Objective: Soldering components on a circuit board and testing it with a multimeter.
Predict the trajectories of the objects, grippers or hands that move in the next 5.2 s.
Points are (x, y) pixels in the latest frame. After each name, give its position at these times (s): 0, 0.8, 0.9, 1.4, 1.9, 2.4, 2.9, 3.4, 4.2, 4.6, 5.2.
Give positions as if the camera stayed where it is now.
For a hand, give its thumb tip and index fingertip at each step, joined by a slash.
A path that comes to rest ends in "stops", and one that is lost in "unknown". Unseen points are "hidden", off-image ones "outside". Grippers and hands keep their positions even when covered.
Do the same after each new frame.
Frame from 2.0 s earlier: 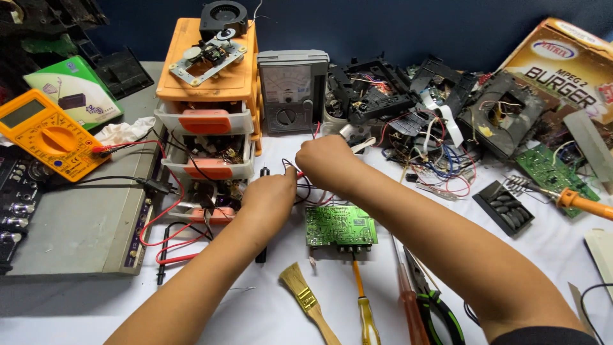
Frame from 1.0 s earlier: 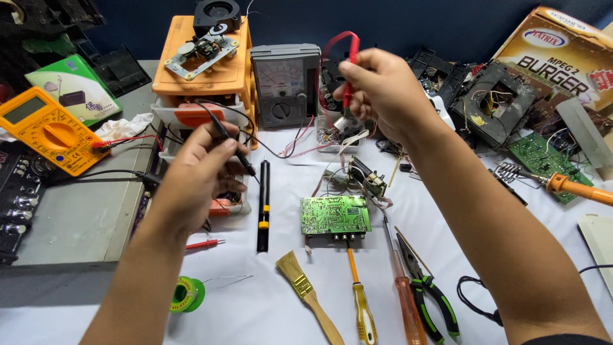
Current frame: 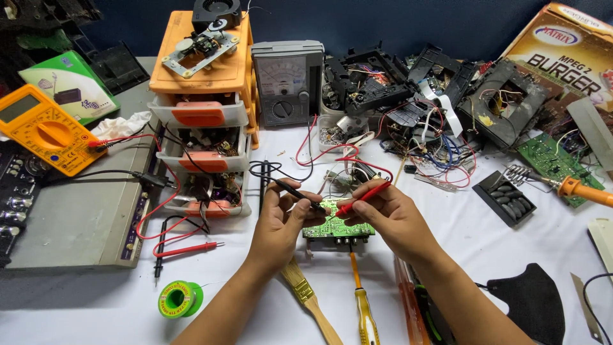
red test probe of the gray analog multimeter: (363, 198) (387, 185) (390, 185) (385, 191) (387, 191) (388, 191) (388, 190) (387, 191) (378, 198) stops
black test probe of the gray analog multimeter: (300, 196) (282, 190) (277, 190) (282, 193) stops
left hand: (305, 202)/(299, 187) (288, 197)/(282, 185) (283, 195)/(276, 186) (289, 196)/(284, 188) stops
right hand: (357, 204)/(355, 195) (382, 190)/(379, 181) (384, 189)/(383, 181) (378, 197)/(377, 188) (379, 198)/(378, 189) (379, 197)/(377, 189) (379, 197)/(378, 188) (376, 197)/(376, 188) (369, 205)/(368, 196) stops

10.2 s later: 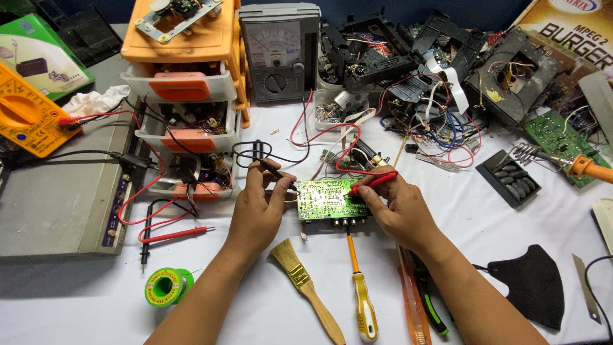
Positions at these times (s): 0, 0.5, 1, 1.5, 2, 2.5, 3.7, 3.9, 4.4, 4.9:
red test probe of the gray analog multimeter: (374, 184) (375, 182) (375, 184) (375, 184) (375, 183) (375, 184) (409, 159) (387, 178) (379, 188) (379, 188)
right hand: (365, 188)/(364, 181) (365, 189)/(364, 184) (366, 189)/(365, 184) (366, 190)/(365, 184) (367, 189)/(366, 184) (365, 190)/(364, 185) (395, 167)/(396, 157) (374, 185)/(375, 176) (368, 193)/(367, 187) (368, 192)/(367, 187)

